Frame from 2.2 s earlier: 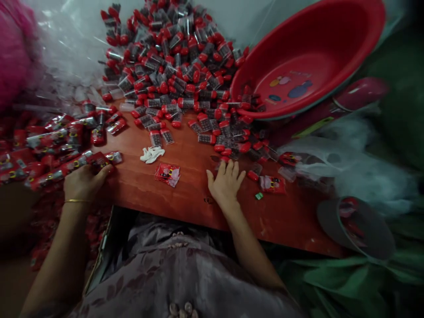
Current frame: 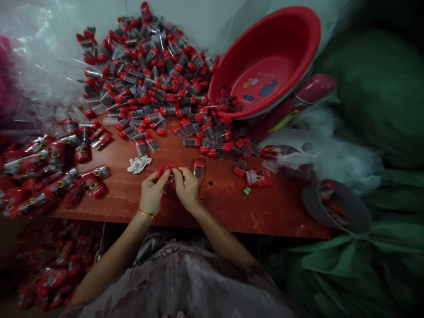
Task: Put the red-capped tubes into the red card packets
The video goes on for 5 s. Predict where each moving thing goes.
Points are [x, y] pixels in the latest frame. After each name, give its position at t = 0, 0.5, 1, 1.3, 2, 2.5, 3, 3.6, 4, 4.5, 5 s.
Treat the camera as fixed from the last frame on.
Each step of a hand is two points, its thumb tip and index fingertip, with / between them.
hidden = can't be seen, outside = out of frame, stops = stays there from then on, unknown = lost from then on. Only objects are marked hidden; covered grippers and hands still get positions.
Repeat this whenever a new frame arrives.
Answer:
red-capped tube: [199, 169] [199, 168] [203, 181] [193, 196] [181, 186] [185, 185] [182, 189] [181, 184] [179, 182] [180, 186] hidden
red card packet: [170, 175] [170, 173] [167, 177] [173, 185] [166, 177] [165, 175] [163, 178] [160, 175] [159, 173] [159, 177] [155, 182]
left hand: [171, 171]/[171, 170] [173, 169]/[170, 172] [171, 171]/[170, 174] [179, 179]/[178, 178] [181, 181]/[178, 182] [178, 180]/[180, 188] [182, 182]/[187, 179] [178, 180]/[187, 181] [170, 179]/[174, 190] [177, 180]/[184, 183] [174, 185]/[182, 188]
right hand: [175, 170]/[170, 173] [196, 166]/[207, 165] [200, 183]/[197, 185] [193, 196]/[191, 200] [187, 187]/[184, 189] [185, 187]/[183, 188] [179, 192]/[177, 195] [179, 185]/[176, 189] [178, 185]/[175, 187] [176, 188]/[175, 193] [170, 194]/[178, 198]

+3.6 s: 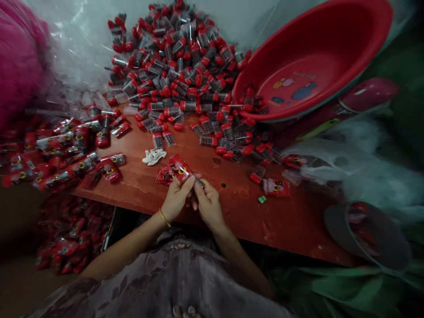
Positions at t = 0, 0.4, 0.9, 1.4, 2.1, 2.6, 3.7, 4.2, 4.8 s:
red card packet: [181, 169] [181, 167] [182, 171] [179, 175] [98, 160] hidden hidden hidden hidden
red-capped tube: [258, 175] [258, 175] [258, 175] [258, 175] [256, 175] [222, 169] [222, 169] [222, 172] [207, 194]
red card packet: hidden hidden hidden hidden [171, 176] [171, 175] [183, 169] [186, 174] [193, 183]
red card packet: [115, 160] [115, 160] [115, 160] [115, 160] [112, 158] [127, 159] stops
left hand: [194, 176]/[202, 179] [186, 174]/[188, 186] [194, 177]/[199, 181] [190, 181]/[197, 185] [92, 158]/[102, 158] [110, 156]/[119, 159] [184, 168]/[184, 168] [186, 164]/[184, 170] [193, 173]/[192, 177]
right hand: [194, 182]/[189, 185] [193, 182]/[189, 183] [191, 185]/[188, 189] [184, 189]/[190, 195] [239, 168]/[254, 165] [175, 176]/[171, 172] [190, 173]/[185, 178] [223, 177]/[221, 170] [208, 193]/[202, 194]

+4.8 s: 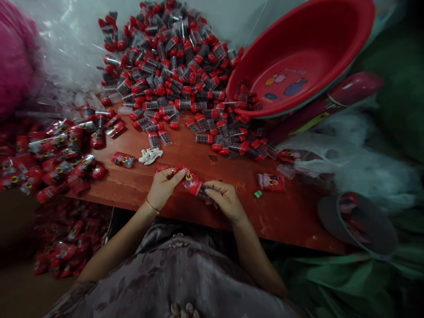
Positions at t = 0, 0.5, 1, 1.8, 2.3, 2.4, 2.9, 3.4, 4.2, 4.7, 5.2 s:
red-capped tube: [203, 191] [192, 175] [190, 177] hidden hidden hidden hidden hidden hidden hidden hidden
red card packet: [189, 180] [180, 170] [179, 168] [130, 169] hidden hidden hidden hidden hidden hidden hidden
red-capped tube: [221, 150] [221, 150] [221, 150] [221, 150] [196, 165] [198, 168] stops
red card packet: hidden hidden hidden [166, 175] [166, 175] [166, 175] [166, 174] [173, 175] [175, 160] [180, 154] [172, 152]
left hand: [188, 171]/[188, 175] [191, 177]/[188, 176] [191, 172]/[193, 173] [137, 167]/[144, 170] [132, 167]/[137, 166] [145, 169]/[145, 167] [164, 173]/[165, 168] [169, 169]/[169, 175] [174, 167]/[175, 166] [179, 164]/[179, 161] [172, 160]/[170, 159]
right hand: [204, 190]/[199, 191] [197, 179]/[193, 179] [191, 181]/[187, 181] [192, 159]/[199, 149] [178, 174]/[179, 165] [171, 176]/[168, 171] [172, 176]/[169, 171] [179, 165]/[180, 178] [184, 159]/[182, 159] [189, 156]/[186, 157] [195, 172]/[193, 164]

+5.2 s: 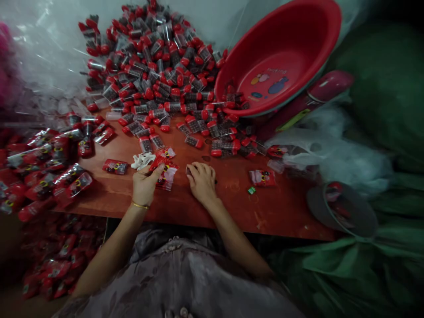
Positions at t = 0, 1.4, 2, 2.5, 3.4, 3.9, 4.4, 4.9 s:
red-capped tube: [193, 171] [196, 172] [196, 193] [190, 198] [191, 198] [185, 189] [184, 182] [183, 180]
red card packet: [166, 177] [163, 178] [175, 182] [179, 188] [177, 186] [174, 176] [175, 168] [173, 166]
left hand: [165, 165]/[164, 163] [168, 172]/[167, 176] [176, 176]/[174, 181] [183, 180]/[182, 179] [185, 185]/[183, 182] [185, 185]/[182, 187] [183, 179]/[186, 186] [176, 173]/[182, 181]
right hand: [190, 174]/[187, 166] [191, 177]/[194, 167] [204, 194]/[196, 191] [198, 197]/[190, 199] [197, 193]/[190, 197] [192, 188]/[186, 187] [192, 182]/[190, 185] [194, 181]/[193, 183]

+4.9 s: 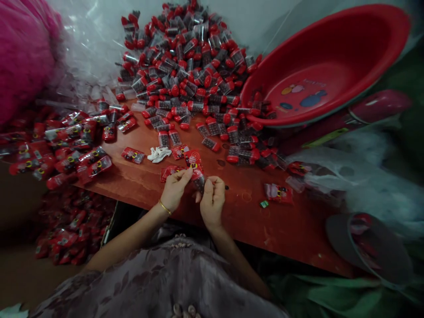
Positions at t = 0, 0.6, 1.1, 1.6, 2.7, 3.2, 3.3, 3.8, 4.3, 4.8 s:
red-capped tube: [198, 178] [193, 182] [189, 182] hidden hidden hidden hidden hidden hidden hidden
red card packet: [194, 163] [182, 171] [176, 169] [172, 176] hidden [99, 159] stops
red-capped tube: [211, 144] [211, 144] [211, 144] [211, 144] [203, 162] [204, 169] stops
red card packet: hidden hidden hidden hidden [171, 176] [171, 176] [171, 176] [174, 176] [178, 173] [174, 166]
left hand: [193, 170]/[197, 179] [198, 172]/[198, 176] [192, 170]/[199, 175] [186, 181]/[191, 185] [67, 148]/[92, 149] [141, 165]/[143, 163] [159, 171]/[158, 166] [173, 175]/[169, 163] [177, 167]/[180, 166] [178, 168]/[177, 169]
right hand: [209, 181]/[206, 183] [200, 183]/[198, 180] [194, 185]/[191, 184] [179, 189]/[187, 193] [196, 168]/[198, 158] [178, 176]/[174, 174] [177, 176]/[175, 171] [180, 175]/[176, 173] [184, 168]/[182, 173] [182, 169]/[178, 173]

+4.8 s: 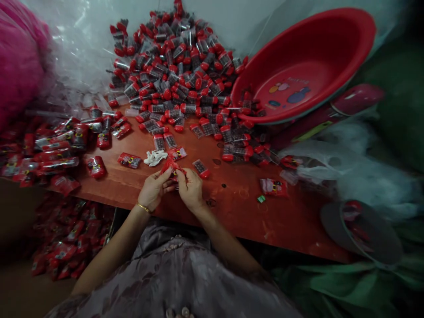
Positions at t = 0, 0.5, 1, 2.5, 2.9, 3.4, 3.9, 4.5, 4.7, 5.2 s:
red-capped tube: [201, 169] [202, 170] [211, 181] [197, 186] [196, 186] [196, 188] [198, 183] hidden hidden hidden
red card packet: [171, 169] [175, 176] [182, 177] [182, 173] [180, 175] [181, 173] [185, 166] [200, 180] [203, 182] [203, 185]
left hand: [176, 170]/[174, 172] [178, 167]/[175, 172] [185, 171]/[183, 175] [192, 179]/[188, 179] [194, 178]/[194, 180] [198, 177]/[200, 177] [199, 172]/[201, 175] [204, 188]/[206, 182] [205, 189]/[207, 181] [203, 193]/[204, 182]
right hand: [179, 171]/[175, 175] [202, 169]/[190, 167] [211, 186]/[211, 177] [194, 190]/[193, 187] [192, 189]/[192, 189] [191, 191]/[190, 189] [192, 186]/[192, 187] [208, 184]/[205, 185] [209, 185]/[206, 186] [206, 190]/[203, 190]

